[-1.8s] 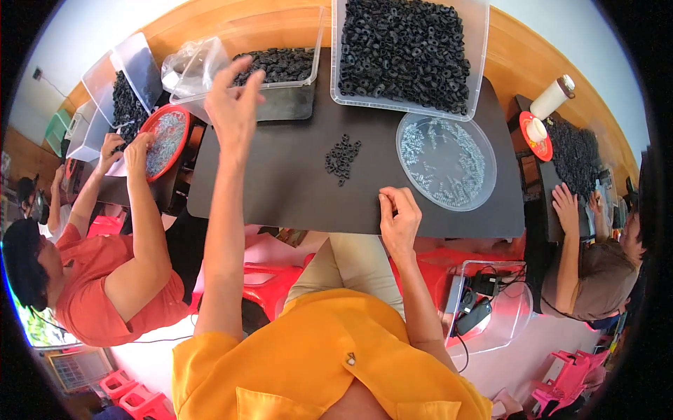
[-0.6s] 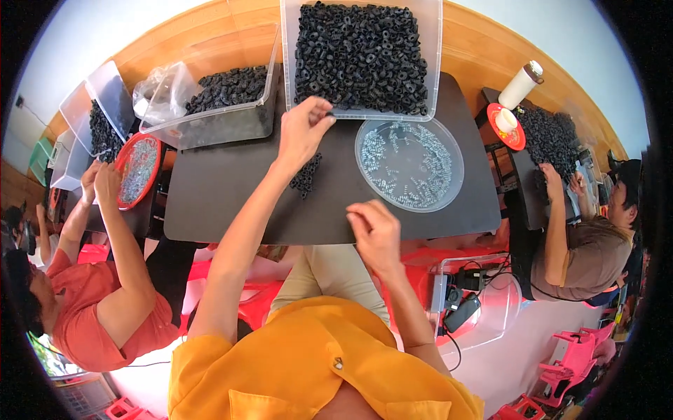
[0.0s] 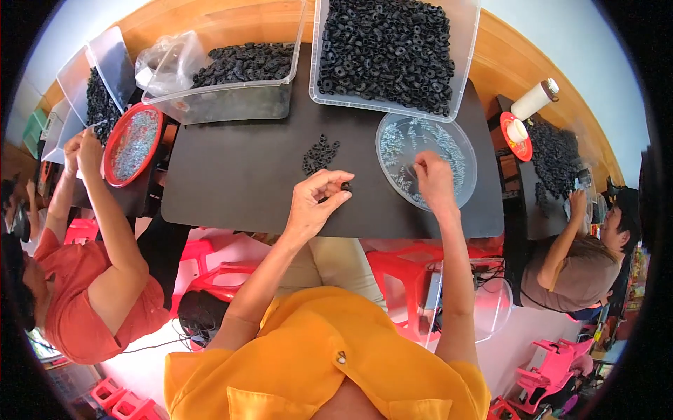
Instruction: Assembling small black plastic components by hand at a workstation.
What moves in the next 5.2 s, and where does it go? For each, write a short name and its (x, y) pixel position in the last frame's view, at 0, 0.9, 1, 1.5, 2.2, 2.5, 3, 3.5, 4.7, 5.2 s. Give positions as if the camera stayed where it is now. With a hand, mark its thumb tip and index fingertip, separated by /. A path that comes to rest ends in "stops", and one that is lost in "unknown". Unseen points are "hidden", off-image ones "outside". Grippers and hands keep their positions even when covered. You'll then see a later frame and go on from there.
black plastic ring housing: (346, 187) (349, 208) (348, 209) (313, 203) (318, 205) (324, 208) (323, 210) (324, 210) (323, 199) (323, 199)
small black plastic insert: hidden hidden hidden hidden (338, 184) (335, 204) (330, 209) (329, 209) hidden hidden
left hand: (348, 196)/(347, 176) (347, 213)/(348, 202) (346, 214)/(345, 204) (317, 209)/(312, 200) (319, 211)/(314, 202) (322, 212)/(320, 203) (323, 215)/(323, 205) (322, 216)/(323, 209) (322, 202)/(322, 198) (322, 202)/(323, 196)
right hand: (417, 167)/(418, 163) (360, 208)/(361, 202) (358, 210)/(360, 204) (337, 185)/(338, 180) (340, 189)/(340, 181) (339, 203)/(338, 196) (334, 210)/(334, 203) (336, 208)/(337, 207) (327, 205)/(327, 194) (326, 206)/(327, 196)

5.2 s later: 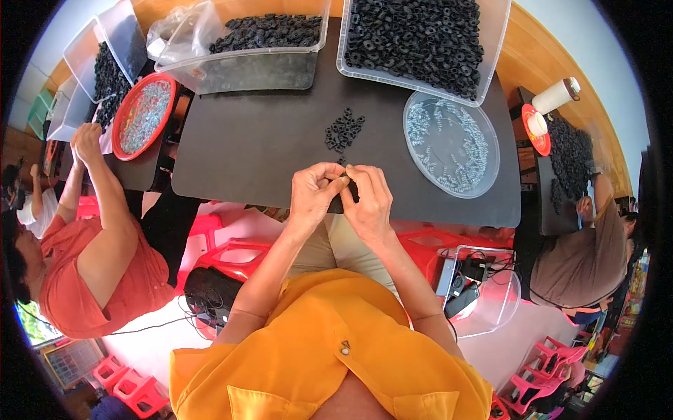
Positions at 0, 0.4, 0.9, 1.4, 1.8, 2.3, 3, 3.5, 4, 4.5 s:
black plastic ring housing: (345, 175) (302, 119) hidden hidden hidden hidden hidden hidden hidden hidden
black plastic ring housing: hidden hidden hidden hidden hidden (389, 76) (375, 178) (374, 182) (350, 172) (340, 171)
tiny metal spring: hidden hidden hidden hidden hidden hidden (430, 153) (379, 178) hidden hidden
left hand: (344, 178)/(344, 172) (299, 127)/(293, 118) (281, 76)/(276, 64) (350, 100)/(353, 93) (389, 73)/(391, 70) (387, 80)/(393, 73) (372, 182)/(373, 174) (374, 187)/(374, 179) (351, 179)/(350, 169) (339, 176)/(338, 168)
right hand: (348, 183)/(350, 172) (361, 188)/(372, 167) (358, 187)/(362, 177) (432, 156)/(436, 148) (429, 145)/(428, 139) (437, 148)/(436, 143) (430, 154)/(434, 140) (385, 180)/(385, 168) (374, 158)/(373, 147) (356, 147)/(358, 141)

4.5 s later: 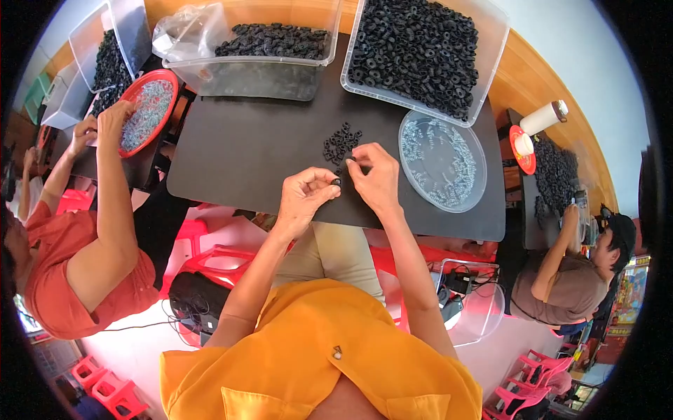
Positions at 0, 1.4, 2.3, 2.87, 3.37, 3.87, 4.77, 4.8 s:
black plastic ring housing: (336, 183) (363, 194) (361, 195) (365, 187) (360, 187) (332, 115) hidden hidden
small black plastic insert: (352, 159) (370, 195) (365, 195) hidden hidden hidden hidden hidden
left hand: (335, 187)/(335, 179) (361, 197)/(364, 189) (359, 197)/(361, 190) (362, 190)/(359, 184) (361, 189)/(359, 187) (330, 118)/(329, 113) outside outside
right hand: (352, 161)/(355, 155) (376, 196)/(375, 188) (373, 196)/(371, 193) (365, 195)/(370, 180) (362, 196)/(366, 187) (369, 198)/(391, 180) (423, 158)/(425, 150) (422, 159)/(424, 152)

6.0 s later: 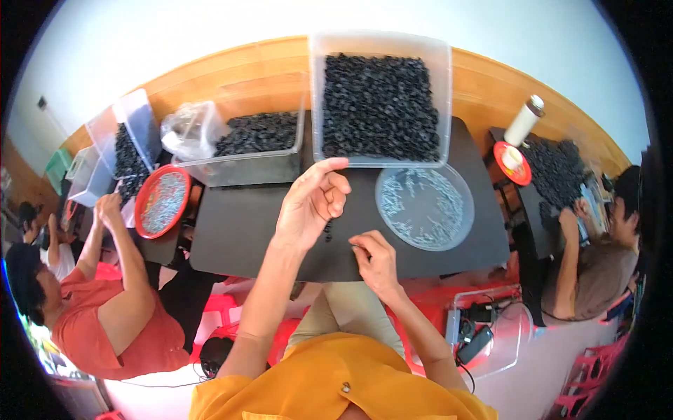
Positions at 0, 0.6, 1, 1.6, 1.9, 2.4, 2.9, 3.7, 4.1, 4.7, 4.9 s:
black plastic ring housing: hidden hidden (367, 164) (348, 244) (350, 249) (332, 242) (326, 239) (338, 238) (344, 242) stops
small black plastic insert: hidden hidden hidden hidden hidden hidden hidden (357, 232) (350, 240) stops
left hand: (316, 167)/(341, 158) (378, 165)/(377, 154) (368, 172)/(369, 163) (347, 249)/(347, 240) (349, 254)/(351, 245) (337, 249)/(333, 239) (329, 244)/(324, 237) (338, 242)/(337, 234) (343, 246)/(343, 238) (345, 249)/(346, 242) (346, 249)/(346, 243)
right hand: (358, 248)/(355, 242) (358, 251)/(356, 244) (356, 252)/(354, 244) (364, 245)/(362, 238) (360, 247)/(358, 240) (351, 230)/(348, 224) (333, 224)/(332, 218) (358, 235)/(352, 226) (354, 238)/(350, 230) (357, 244)/(352, 237) (357, 245)/(353, 239)

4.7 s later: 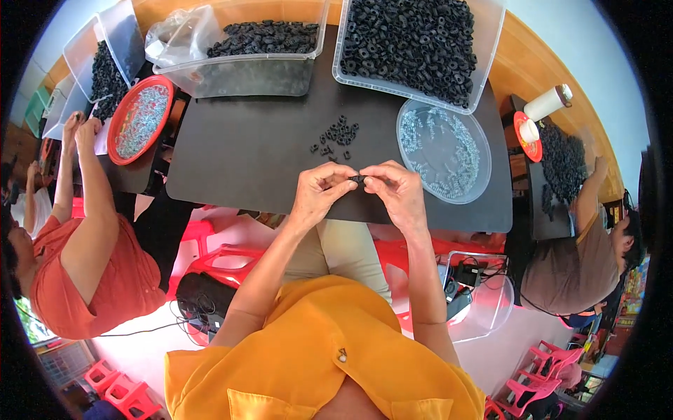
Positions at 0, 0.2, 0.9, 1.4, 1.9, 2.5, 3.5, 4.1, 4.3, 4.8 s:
left hand: (352, 183)/(353, 175) (352, 183)/(354, 176) (350, 181)/(350, 174) (351, 178)/(349, 173) (351, 175)/(350, 172) (351, 171)/(352, 168) (350, 173)/(352, 177) (311, 42)/(306, 21) (390, 77)/(394, 69) (418, 91)/(419, 82)
right hand: (368, 179)/(363, 170) (368, 180)/(364, 173) (364, 177)/(364, 173) (359, 184)/(357, 161) (352, 180)/(354, 160) (350, 179)/(354, 161) (356, 187)/(369, 162) (368, 192)/(375, 182) stops

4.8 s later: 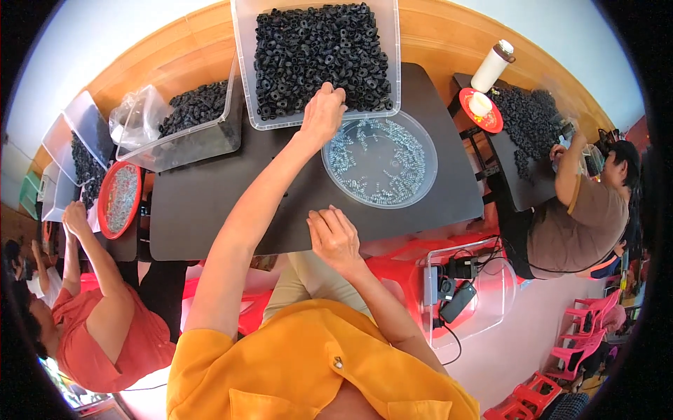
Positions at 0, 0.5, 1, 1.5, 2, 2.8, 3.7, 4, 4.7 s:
black plastic ring housing: hidden (306, 169) (302, 210) (310, 211) (311, 227) (280, 226) (306, 226) stops
small black plastic insert: hidden hidden hidden hidden hidden (293, 190) (312, 226) (313, 226) hidden
tiny metal spring: hidden hidden hidden (314, 211) (315, 225) hidden hidden hidden hidden
left hand: (342, 109)/(340, 101) (303, 162)/(308, 158) (295, 207)/(300, 199) (302, 209)/(307, 203) (306, 226)/(309, 221) (273, 229)/(277, 217) (302, 227)/(305, 218) (308, 229)/(310, 223) (310, 226)/(310, 219)
right hand: (312, 220)/(313, 214) (386, 181)/(388, 174) (392, 164)/(392, 160) (321, 213)/(320, 207) (319, 227)/(321, 220) (292, 192)/(295, 187) (315, 224)/(312, 216) (318, 225)/(318, 222) (317, 232)/(308, 219)

